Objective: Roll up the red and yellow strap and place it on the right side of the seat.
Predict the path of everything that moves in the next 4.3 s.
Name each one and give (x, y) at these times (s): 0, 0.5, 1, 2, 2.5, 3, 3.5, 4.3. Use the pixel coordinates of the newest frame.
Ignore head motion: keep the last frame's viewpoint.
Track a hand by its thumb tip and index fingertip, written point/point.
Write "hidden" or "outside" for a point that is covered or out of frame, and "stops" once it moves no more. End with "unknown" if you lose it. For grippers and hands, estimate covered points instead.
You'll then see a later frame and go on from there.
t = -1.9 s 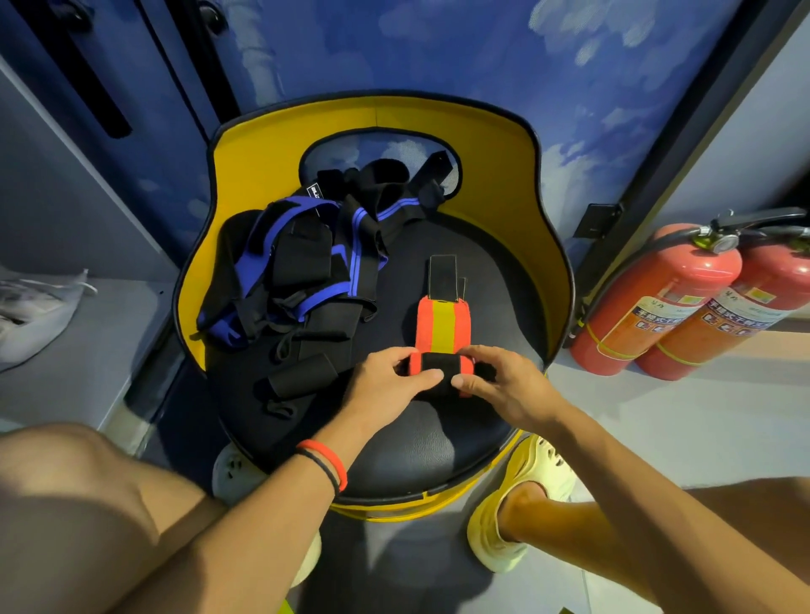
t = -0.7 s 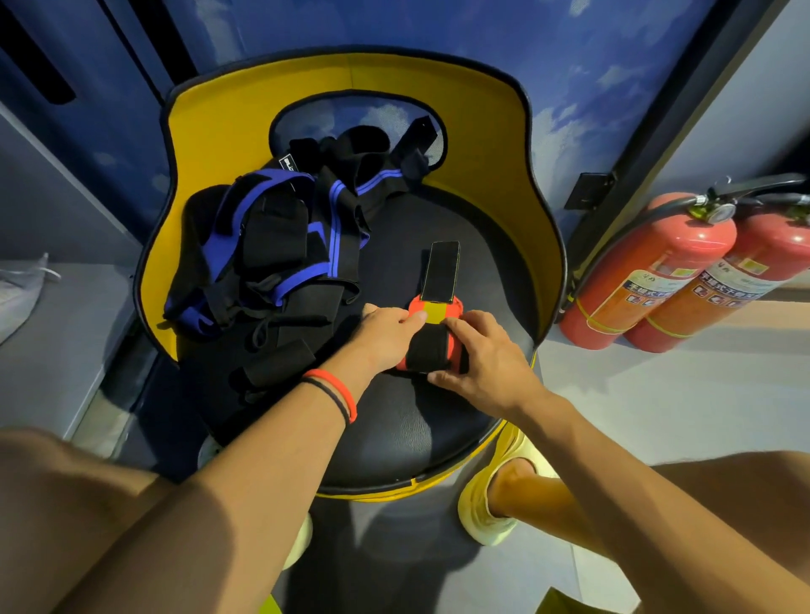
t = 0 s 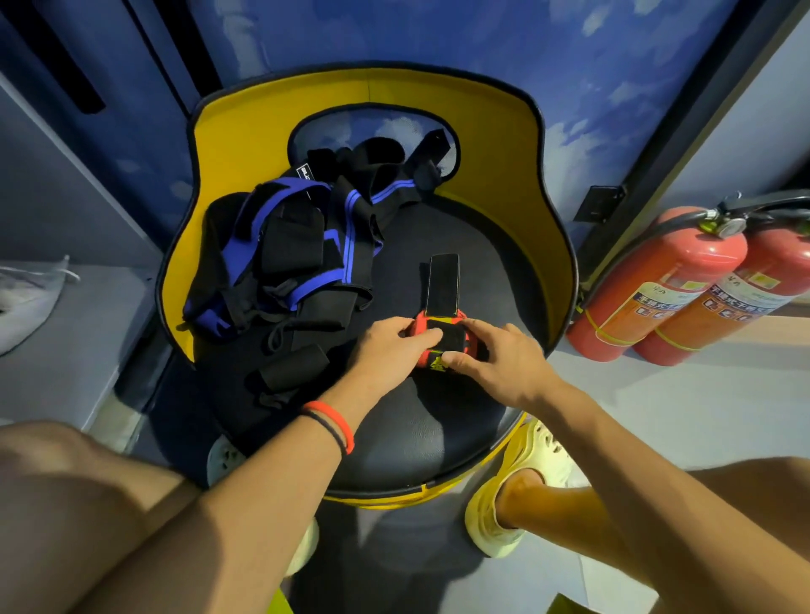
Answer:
red and yellow strap: (443, 339) (448, 396) (439, 365) (458, 350) (442, 320) (466, 304) (490, 291) (558, 266)
left hand: (440, 328)/(429, 330) (421, 362)/(414, 352) (418, 323)/(414, 327) (436, 340)/(432, 331) (433, 297)/(405, 337) (469, 354)/(446, 299) (468, 356)/(456, 299) (543, 314)/(527, 268)
right hand: (447, 349)/(461, 315) (441, 370)/(447, 363) (439, 391)/(447, 333) (448, 348)/(448, 329) (435, 366)/(447, 307) (438, 357)/(465, 307) (455, 356)/(474, 298) (546, 332)/(559, 273)

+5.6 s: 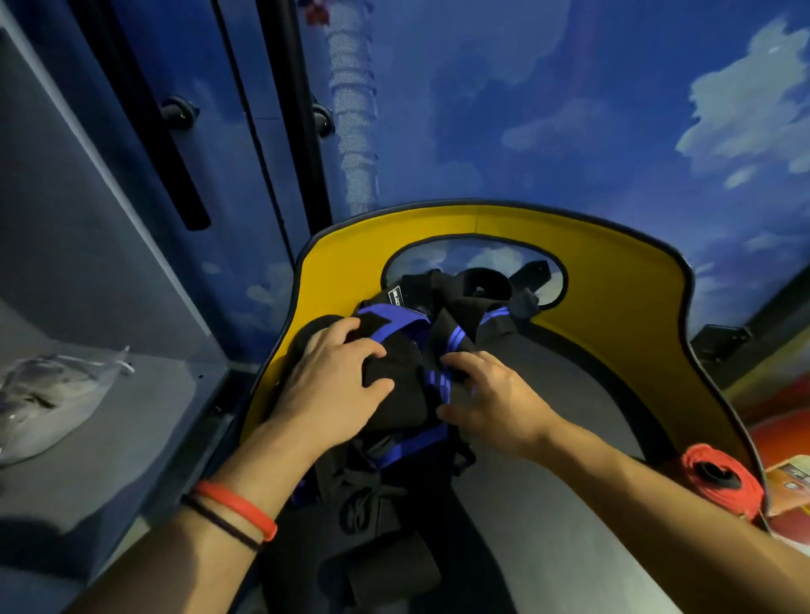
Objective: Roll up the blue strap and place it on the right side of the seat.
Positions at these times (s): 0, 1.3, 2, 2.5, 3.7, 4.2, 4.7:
blue wrist strap: (387, 323) (376, 324) (413, 413) (474, 429) (531, 475) (552, 505) (553, 514)
left hand: (391, 377)/(386, 345) (388, 407)/(388, 346) (405, 381)/(424, 323) (383, 375)/(353, 325) (523, 395)/(543, 358) (579, 429)/(566, 424) (574, 474)/(557, 409)
right hand: (438, 410)/(443, 354) (423, 307)/(398, 315) (496, 344)/(465, 310) (545, 360)/(512, 309) (565, 535)/(544, 511) (583, 527)/(584, 529) outside

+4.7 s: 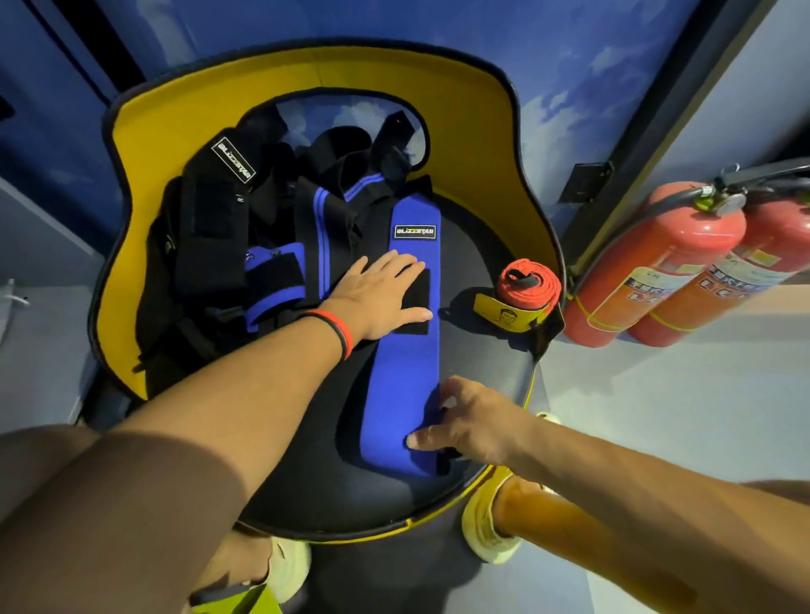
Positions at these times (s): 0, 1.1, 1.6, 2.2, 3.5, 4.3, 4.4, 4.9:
blue wrist strap: (405, 342) (418, 371) stops
blue wrist strap: (273, 281) (273, 281) (266, 278) (255, 285) (264, 238) (201, 201) (195, 194) (224, 200)
left hand: (428, 309)/(420, 258) (302, 292)/(307, 259) (220, 298)/(239, 243) (200, 298)/(210, 252) (258, 274)/(233, 209) (201, 200)/(214, 202) (193, 195)/(205, 196) (230, 195)/(236, 192)
right hand: (409, 439)/(415, 415) (353, 339)/(365, 321) (298, 294)/(298, 253) (282, 315)/(256, 246) (258, 255)/(289, 204) (252, 346)/(233, 277) (255, 339)/(240, 274) (251, 290)/(277, 201)

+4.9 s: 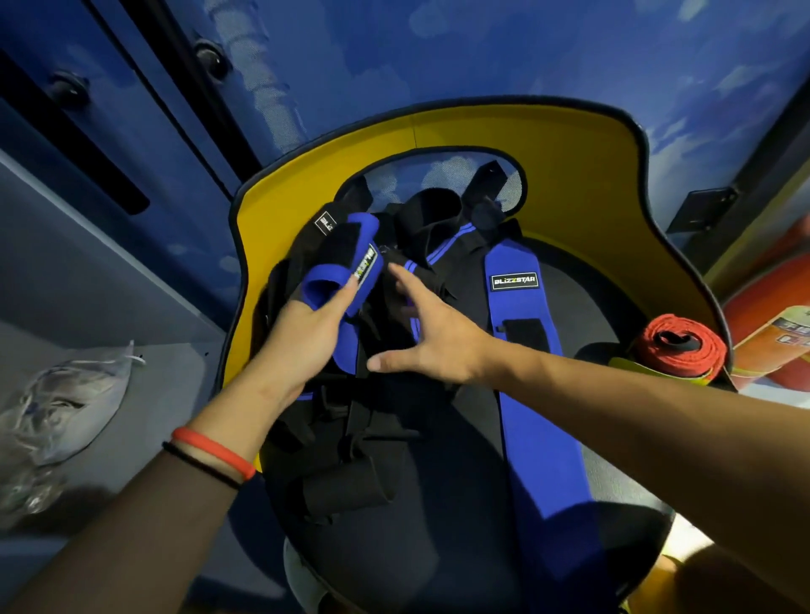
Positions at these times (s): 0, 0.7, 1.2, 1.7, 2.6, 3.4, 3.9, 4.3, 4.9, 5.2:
blue wrist strap: (540, 430) (540, 430) (540, 430) (540, 430) (540, 430) (540, 430) (540, 430) (484, 283) (457, 279) (444, 288)
blue wrist strap: (344, 276) (431, 284) (466, 292) (455, 301) (439, 362) (464, 374) (536, 359) (527, 368) (523, 385) (508, 376)
left hand: (352, 272)/(353, 265) (408, 383)/(368, 328) (337, 340)/(316, 340) (381, 285)/(405, 285) (314, 271)/(320, 261) (415, 281)/(434, 263) (483, 314)/(476, 288) (487, 316)/(495, 304) (448, 240)/(462, 246) (427, 248)/(436, 233)
right hand: (371, 365)/(388, 269) (433, 279)/(412, 287) (472, 276)/(468, 284) (455, 297)/(439, 307) (476, 414)/(466, 398) (462, 299)/(463, 297) (554, 255)/(545, 243) (536, 275)/(526, 262) (512, 268)/(498, 259) (498, 232)/(485, 241)

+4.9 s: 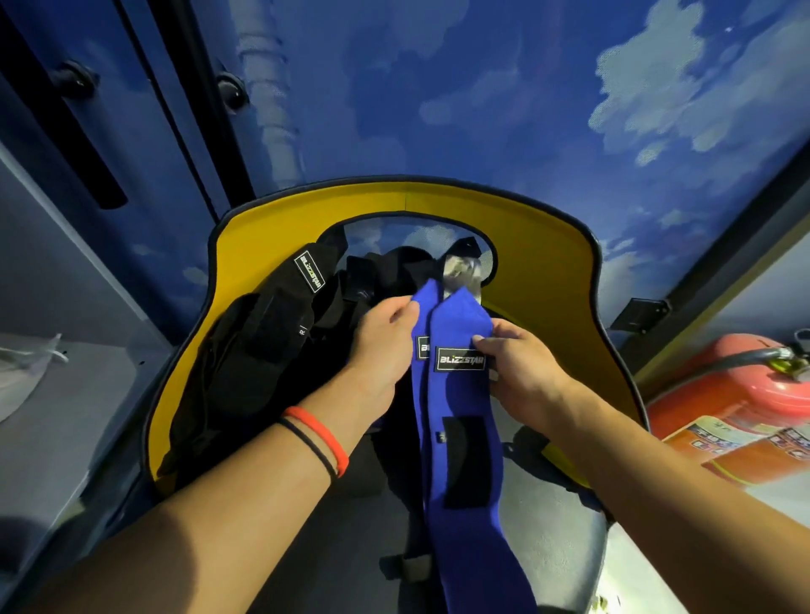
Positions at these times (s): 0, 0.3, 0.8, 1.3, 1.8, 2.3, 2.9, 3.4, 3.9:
blue wrist strap: (423, 344) (409, 351) (411, 372) (429, 390) outside outside outside outside outside
blue wrist strap: (466, 456) (453, 445) (454, 443) (466, 440) (483, 481) (481, 490) (478, 498) (479, 509) (472, 472)
left hand: (420, 303)/(432, 311) (399, 306)/(410, 294) (401, 303)/(421, 292) (443, 321)/(446, 298) (454, 332)/(460, 321) (459, 347)/(471, 333) (454, 356)/(453, 327) (451, 370)/(469, 379) (435, 395)/(463, 385)
right hand: (474, 340)/(463, 329) (466, 307)/(454, 312) (458, 301)/(445, 301) (474, 300)/(471, 281) (418, 380)/(499, 314) (424, 391)/(511, 326) (429, 422)/(488, 368) (426, 426)/(468, 385) (428, 513)/(481, 422)

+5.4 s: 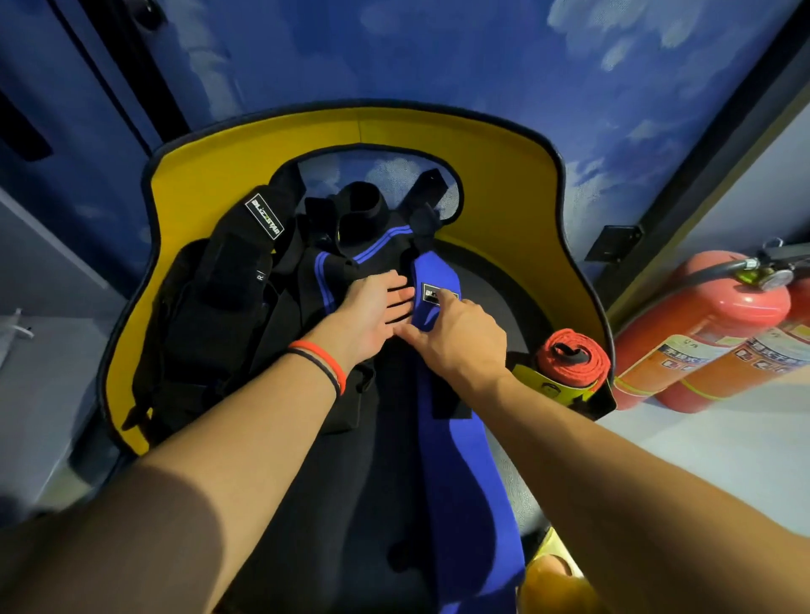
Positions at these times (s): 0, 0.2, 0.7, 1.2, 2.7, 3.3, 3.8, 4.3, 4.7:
blue wrist strap: (494, 519) (504, 523) (446, 408) (448, 404) (434, 443) (440, 426) (440, 433) (437, 473) (440, 483)
blue wrist strap: (452, 411) (458, 410) (433, 406) (441, 398) (436, 435) (441, 419) (441, 424) (437, 465) (440, 474)
left hand: (396, 279)/(409, 284) (388, 265)/(419, 278) (416, 323)/(423, 297) (404, 312)/(423, 297) (464, 374)/(434, 350) (413, 445)/(399, 405) (399, 497)/(408, 435) (418, 512)/(417, 525) outside
right hand: (399, 321)/(437, 305) (419, 305)/(448, 299) (465, 316)/(448, 313) (463, 326)/(455, 315) (467, 554)/(475, 540) (472, 510)/(473, 482) (452, 552)/(471, 500) outside outside

